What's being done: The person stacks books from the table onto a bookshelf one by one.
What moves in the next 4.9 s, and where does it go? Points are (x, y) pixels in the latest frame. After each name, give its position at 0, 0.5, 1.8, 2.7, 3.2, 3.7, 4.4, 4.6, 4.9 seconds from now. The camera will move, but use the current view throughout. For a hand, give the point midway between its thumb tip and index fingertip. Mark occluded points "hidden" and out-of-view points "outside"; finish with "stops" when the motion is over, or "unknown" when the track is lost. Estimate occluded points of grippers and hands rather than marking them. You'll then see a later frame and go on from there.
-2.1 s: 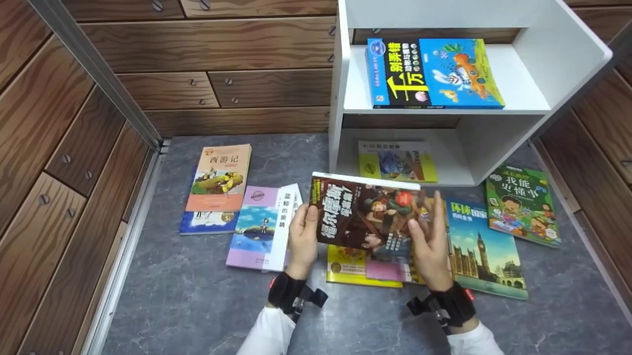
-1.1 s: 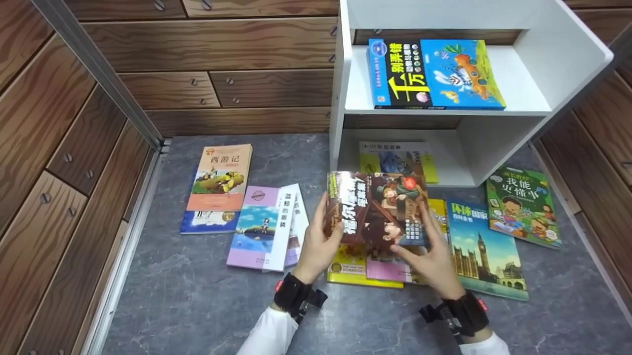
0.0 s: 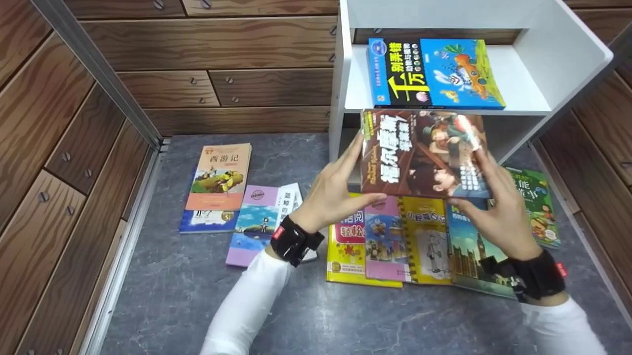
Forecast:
brown Sherlock Holmes book: (425, 153) (443, 109) (441, 88) (436, 78) stops
left hand: (380, 171) (405, 127) (400, 113) (393, 110) (394, 110) (394, 110) (384, 131) (376, 144) (351, 161)
right hand: (469, 184) (485, 136) (478, 112) (484, 101) (483, 102) (485, 102) (493, 121) (490, 132) (475, 151)

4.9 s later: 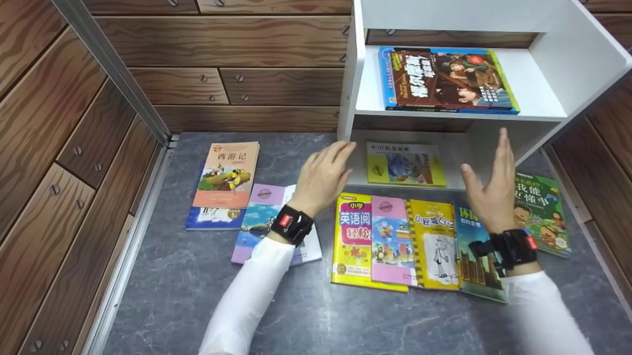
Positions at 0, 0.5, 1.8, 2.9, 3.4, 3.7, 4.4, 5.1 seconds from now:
peach Journey to the West book: (227, 176) (227, 176) (226, 175) (219, 158) (255, 159) (288, 173) (347, 205) (356, 209)
left hand: (360, 162) (288, 168) (229, 195) (216, 177) (253, 182) (283, 198) (338, 229) (333, 217)
right hand: (487, 155) (447, 197) (419, 232) (416, 229) (405, 224) (395, 222) (388, 220) (404, 220)

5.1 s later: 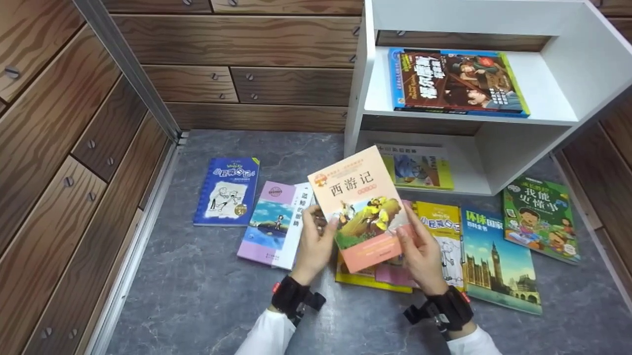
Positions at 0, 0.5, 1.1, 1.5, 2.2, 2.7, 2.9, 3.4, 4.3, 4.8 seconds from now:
peach Journey to the West book: (362, 208) (373, 228) (379, 213) (385, 203) (399, 200) (407, 194) (408, 191) (410, 184) (412, 171) (413, 166)
left hand: (339, 216) (341, 206) (340, 201) (344, 200) (365, 203) (383, 200) (388, 200) (393, 195) (384, 190) (383, 192)
right hand: (410, 221) (416, 218) (434, 203) (441, 208) (440, 211) (433, 215) (435, 212) (439, 204) (443, 192) (443, 187)

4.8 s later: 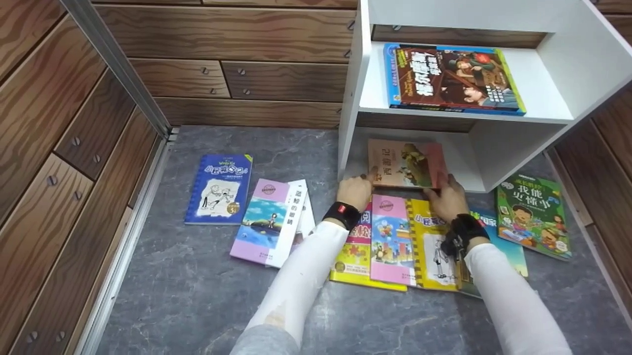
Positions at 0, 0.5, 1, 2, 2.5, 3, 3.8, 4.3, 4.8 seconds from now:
left hand: (377, 190) (381, 188) (380, 187) (379, 188) (377, 189) (362, 185) (274, 204) (268, 222) (266, 217)
right hand: (438, 184) (437, 182) (436, 180) (437, 180) (441, 180) (438, 188) (405, 218) (400, 229) (400, 228)

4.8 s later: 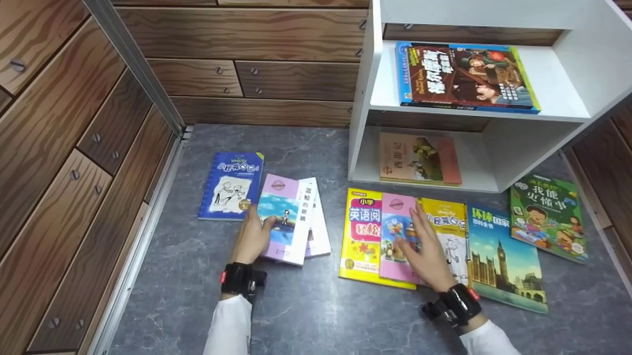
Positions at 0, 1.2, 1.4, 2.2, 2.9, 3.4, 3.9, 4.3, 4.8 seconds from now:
lilac book with blue whale cover: (281, 219) (342, 212) (346, 213) (360, 215) (368, 237) (370, 233) (374, 216) (388, 210) (420, 188)
left hand: (276, 213) (327, 216) (331, 219) (326, 211) (346, 221) (344, 222) (345, 213) (356, 211) (380, 190)
right hand: (410, 227) (382, 225) (383, 225) (399, 224) (398, 235) (415, 216) (439, 218) (443, 222) (462, 214)

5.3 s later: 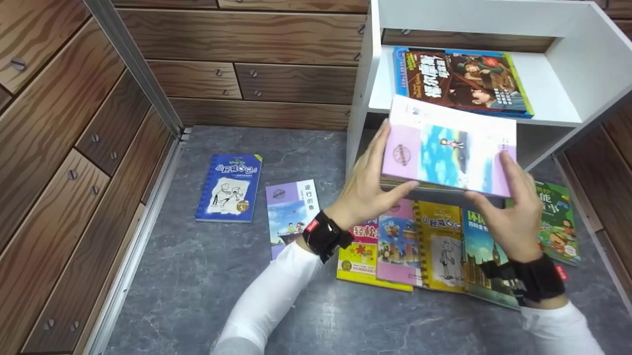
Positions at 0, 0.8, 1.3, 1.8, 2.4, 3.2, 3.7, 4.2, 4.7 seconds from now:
lilac book with blue whale cover: (449, 147) (468, 107) (469, 98) (467, 86) stops
left hand: (408, 159) (419, 122) (425, 114) (421, 105) (419, 102) (421, 102) (420, 104) (413, 122) (396, 158)
right hand: (486, 180) (504, 131) (507, 121) (505, 107) (504, 100) (517, 102) (520, 105) (526, 115) (521, 141)

